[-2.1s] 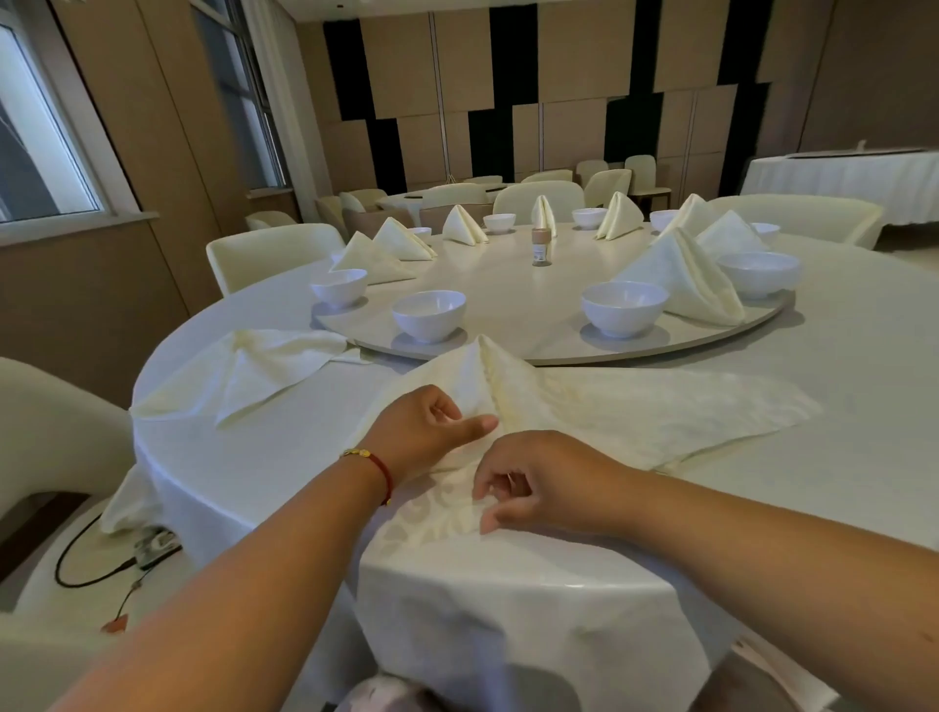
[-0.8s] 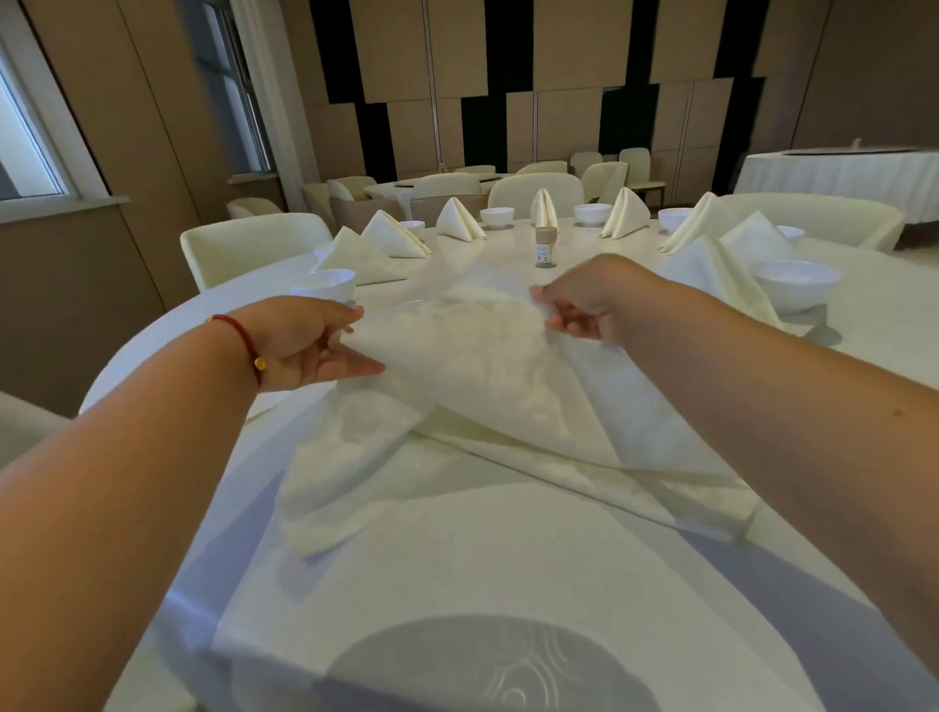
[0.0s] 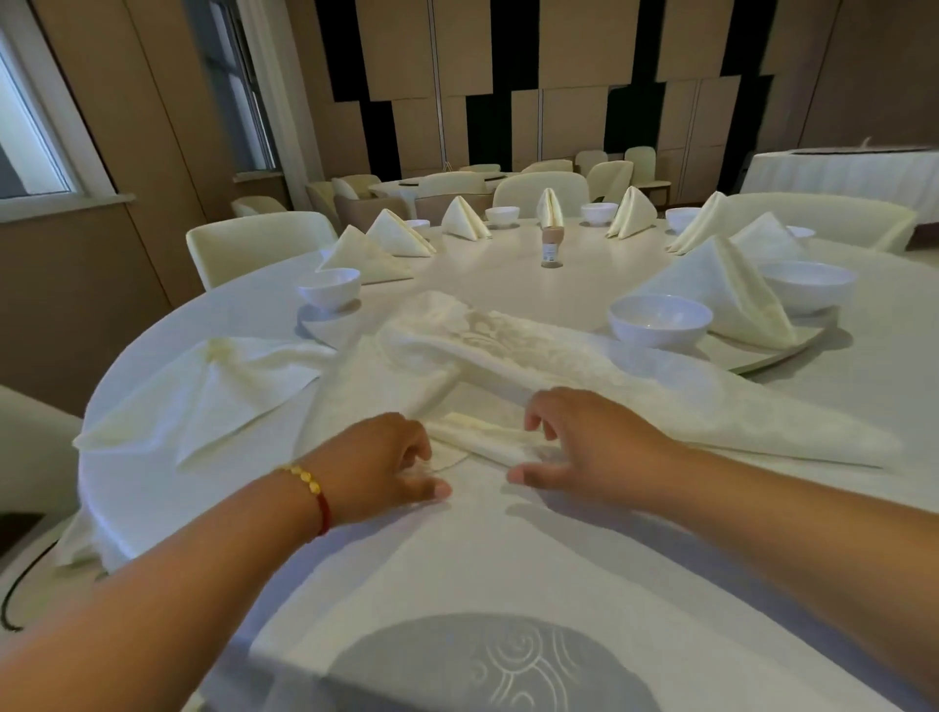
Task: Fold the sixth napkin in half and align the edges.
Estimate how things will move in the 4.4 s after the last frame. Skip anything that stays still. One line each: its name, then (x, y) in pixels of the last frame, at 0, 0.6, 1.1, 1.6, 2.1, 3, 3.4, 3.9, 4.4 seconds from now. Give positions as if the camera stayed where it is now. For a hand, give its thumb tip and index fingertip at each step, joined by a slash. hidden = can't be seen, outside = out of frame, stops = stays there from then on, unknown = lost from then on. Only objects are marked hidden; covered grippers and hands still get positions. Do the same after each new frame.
cream patterned cloth napkin: (536, 374) (518, 391) (532, 420) (523, 427) (542, 414) (560, 412) (576, 432) (599, 453) (700, 633)
left hand: (448, 485)/(425, 463) (322, 412)/(320, 418) (513, 538)/(500, 514) (499, 450)/(479, 469) (541, 466)/(521, 467) (571, 451)/(564, 447) (593, 469)/(552, 515) (580, 462)/(549, 500) (642, 627)/outside
right hand: (508, 476)/(529, 435) (582, 366)/(618, 384) (539, 537)/(538, 500) (548, 472)/(568, 457) (554, 432)/(603, 449) (579, 437)/(600, 449) (591, 475)/(618, 496) (729, 573)/(685, 476) (788, 533)/(902, 593)

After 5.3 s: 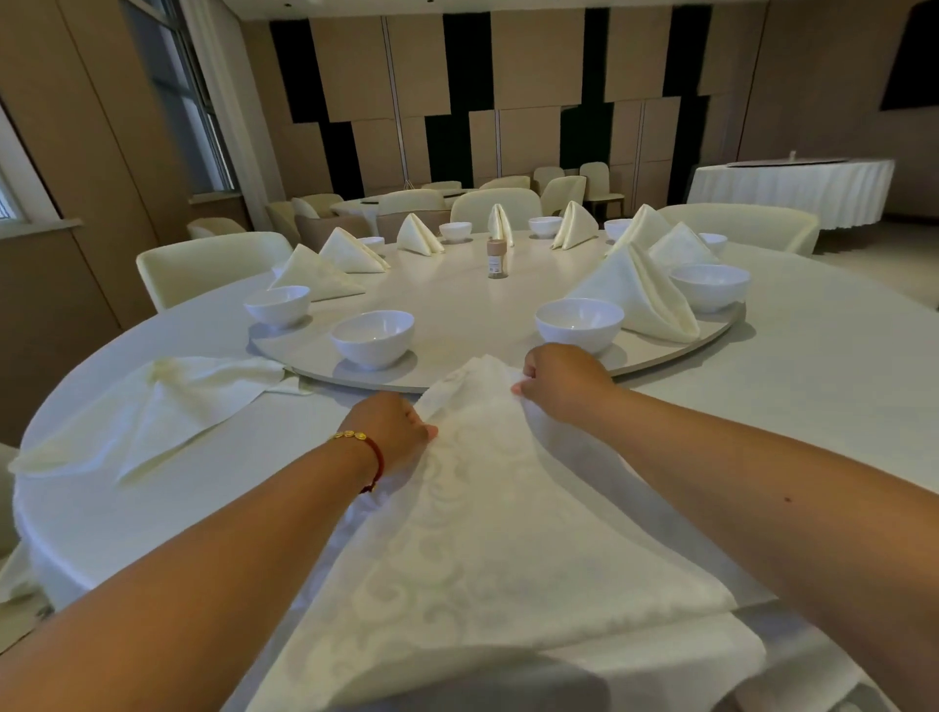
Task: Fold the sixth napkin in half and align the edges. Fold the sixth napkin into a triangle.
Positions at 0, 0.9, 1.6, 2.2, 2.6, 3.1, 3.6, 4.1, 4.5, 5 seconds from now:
cream patterned cloth napkin: (499, 536) (474, 512) (479, 488) (476, 497) (450, 506) (477, 502) (445, 536) (433, 593) (448, 583) (462, 576)
left hand: (430, 423)/(409, 443) (419, 392)/(409, 403) (426, 387)/(405, 373) (456, 558)/(447, 487) (242, 573)/(202, 541) (125, 646)/(123, 617) (150, 440)/(181, 440) (330, 437)/(302, 458) (362, 455)/(336, 467) (382, 440)/(346, 448)
right hand: (512, 380)/(534, 386) (504, 349)/(515, 353) (478, 510)/(493, 446) (485, 505)/(491, 450) (487, 509)/(495, 460) (325, 652)/(352, 539) (339, 619)/(396, 643) (415, 496)/(448, 511) (430, 492)/(449, 508) (430, 485)/(450, 516)

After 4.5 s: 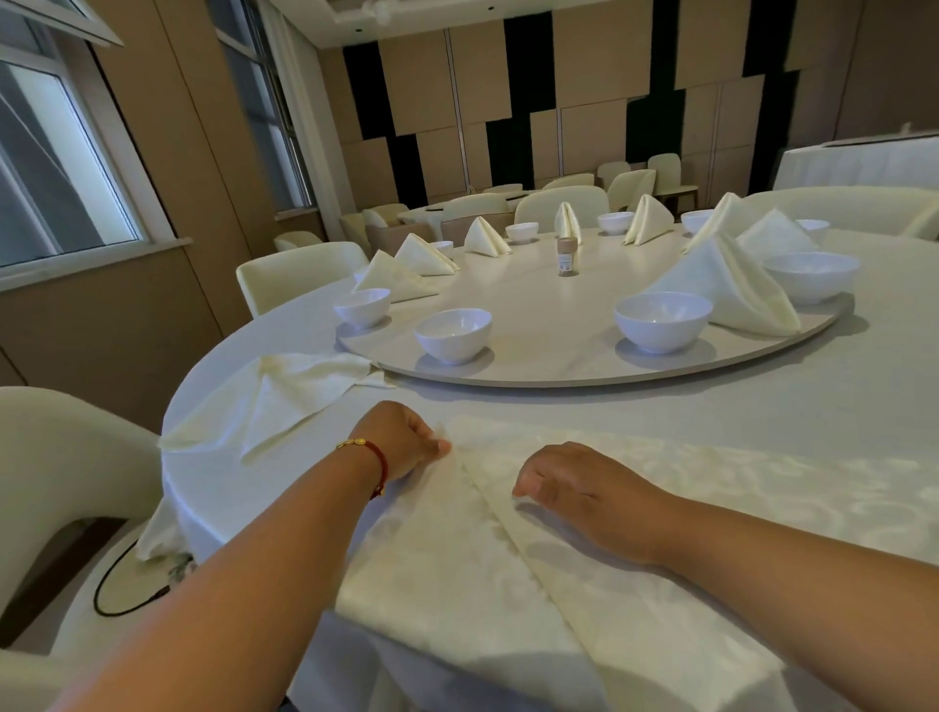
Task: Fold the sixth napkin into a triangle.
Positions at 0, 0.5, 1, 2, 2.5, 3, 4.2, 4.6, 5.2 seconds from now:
cream patterned cloth napkin: (536, 565) (548, 560) (554, 560) (574, 512) (593, 543) (597, 542) (549, 547) (546, 547) (543, 560)
left hand: (448, 441)/(426, 451) (464, 429)/(432, 435) (462, 420)/(435, 412) (481, 447)/(460, 423) (484, 448)/(460, 421) (482, 449)/(459, 422) (470, 441)/(459, 422) (459, 437)/(458, 422) (454, 434)/(477, 411)
right hand: (523, 473)/(534, 494) (521, 466)/(536, 501) (517, 472)/(533, 501) (563, 579)/(510, 572) (651, 465)/(686, 445) (888, 481)/(913, 473) (496, 420)/(512, 420) (496, 433)/(507, 432) (485, 431)/(504, 423)

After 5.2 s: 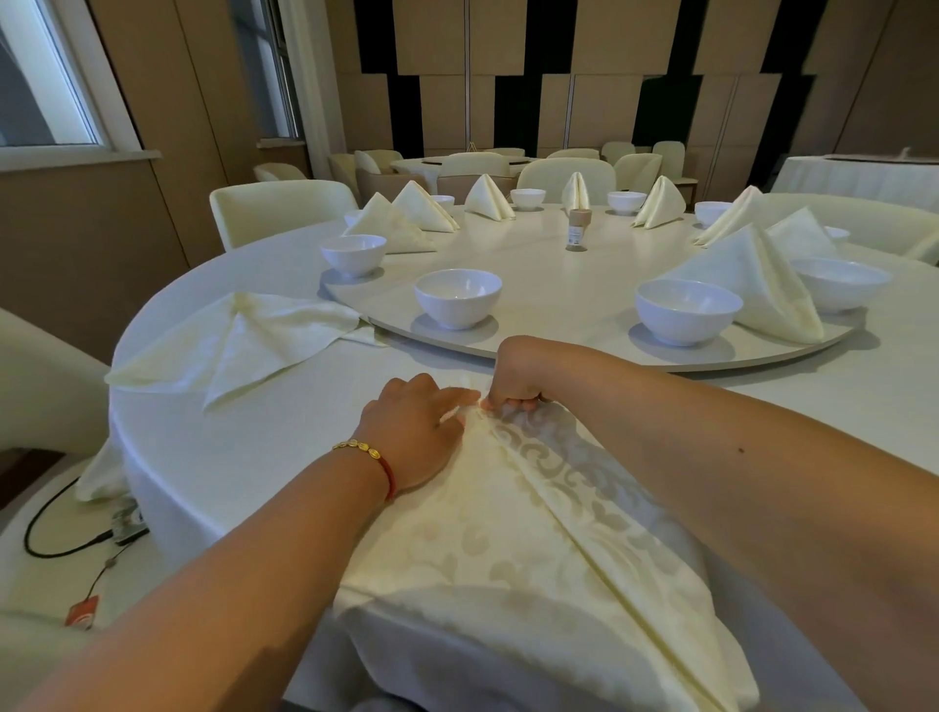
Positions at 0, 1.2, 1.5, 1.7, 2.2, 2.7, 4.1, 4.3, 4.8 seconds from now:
cream patterned cloth napkin: (536, 551) (532, 537) (533, 531) (533, 528) (540, 511) (652, 140) (604, 564) (609, 562) (624, 568)
left hand: (454, 407)/(480, 384) (462, 450)/(475, 389) (463, 446)/(405, 450) (462, 445)/(406, 440) (468, 425)/(432, 429) (604, 65)/(536, 75) (572, 530)/(533, 479) (585, 524)/(600, 431) (610, 535)/(633, 495)
right hand: (484, 406)/(509, 400) (518, 428)/(539, 401) (517, 428)/(543, 413) (512, 431)/(537, 399) (535, 411)/(570, 402) (719, 118)/(744, 139) (654, 525)/(705, 526) (658, 533)/(627, 435) (660, 532)/(598, 482)

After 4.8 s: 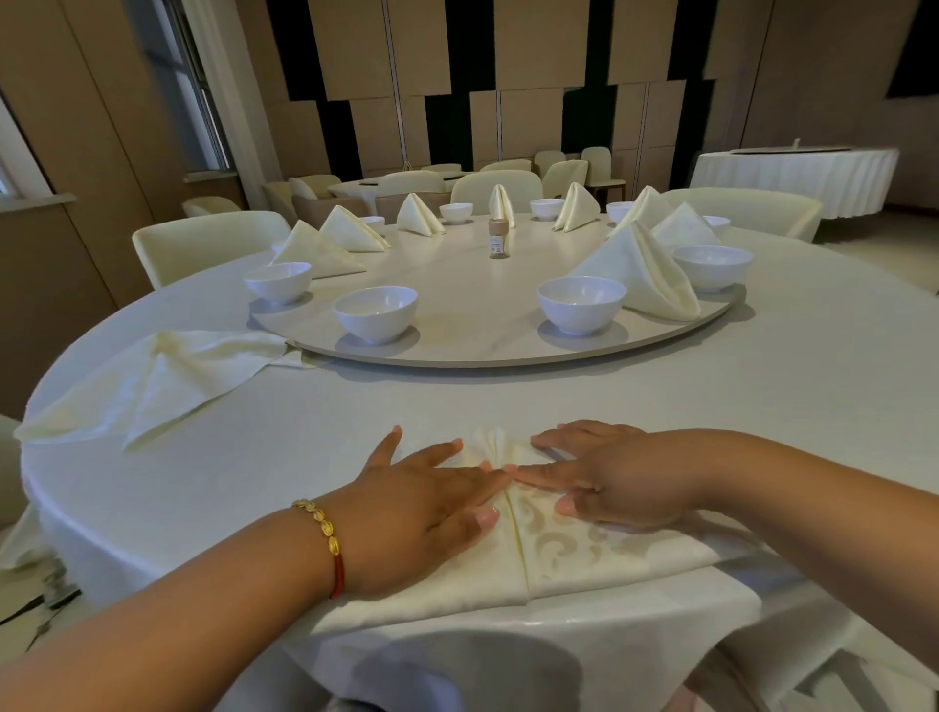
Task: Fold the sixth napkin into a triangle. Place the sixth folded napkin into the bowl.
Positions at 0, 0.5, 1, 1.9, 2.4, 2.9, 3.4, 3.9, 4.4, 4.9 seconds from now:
cream patterned cloth napkin: (521, 536) (533, 533) (520, 506) (539, 512) (533, 516) (519, 522) (523, 526) (524, 527) (503, 440) (498, 439)
left hand: (492, 506)/(524, 470) (505, 530)/(524, 482) (518, 484)/(510, 437) (574, 540)/(541, 449) (575, 545)/(541, 448) (513, 467)/(495, 427) (495, 477)/(493, 428) (514, 626)/(542, 512) (470, 407)/(470, 449) (448, 398)/(438, 431)
right hand: (555, 500)/(503, 465) (449, 435)/(462, 435) (518, 399)/(546, 416) (588, 404)/(618, 430) (544, 500)/(517, 434) (553, 501)/(517, 436) (560, 509)/(518, 437) (554, 492)/(524, 438) (556, 465)/(591, 471) (540, 410)/(572, 434)

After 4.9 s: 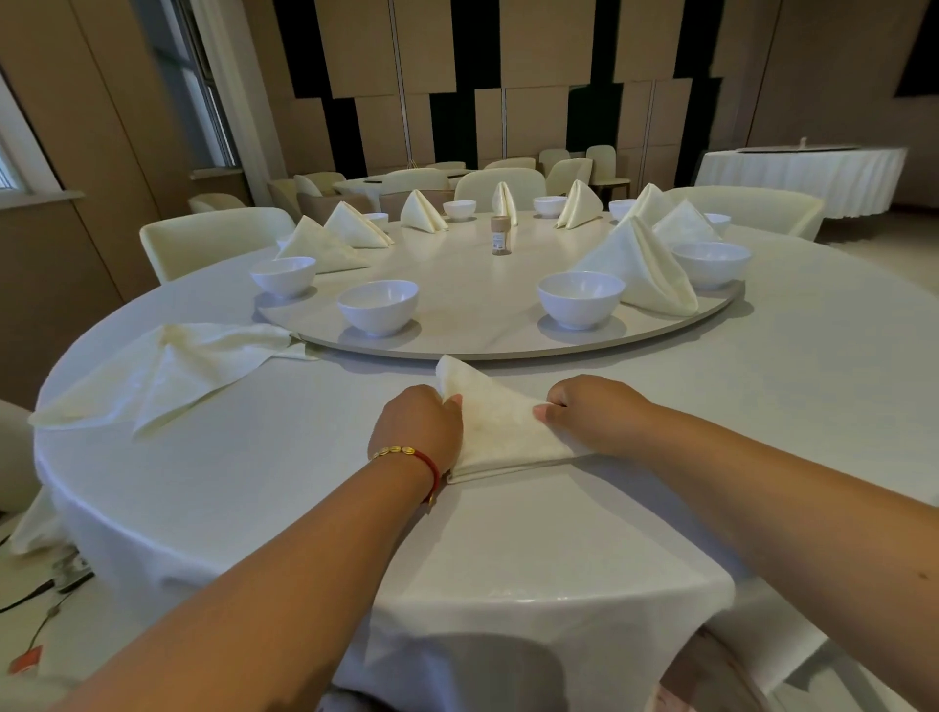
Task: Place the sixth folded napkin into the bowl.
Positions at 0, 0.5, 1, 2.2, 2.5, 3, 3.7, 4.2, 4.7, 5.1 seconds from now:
cream patterned cloth napkin: (496, 429) (494, 431) (499, 436) (475, 431) (477, 426) (499, 432) (485, 423) (482, 415) (489, 385) (538, 298)
left hand: (447, 388)/(438, 421) (445, 402)/(431, 386) (501, 413)/(480, 372) (453, 400)/(445, 371) (469, 422)/(466, 376) (469, 449)/(469, 398) (464, 485)/(471, 457) (470, 474)/(473, 439) (446, 347)/(461, 369) (419, 349)/(432, 366)
right hand: (537, 400)/(568, 424) (532, 401)/(553, 421) (527, 400)/(544, 417) (470, 458)/(470, 409) (469, 459)/(470, 410) (554, 460)/(536, 402) (508, 500)/(492, 424) (464, 459)/(493, 445) (504, 384)/(521, 390) (552, 272)/(574, 299)

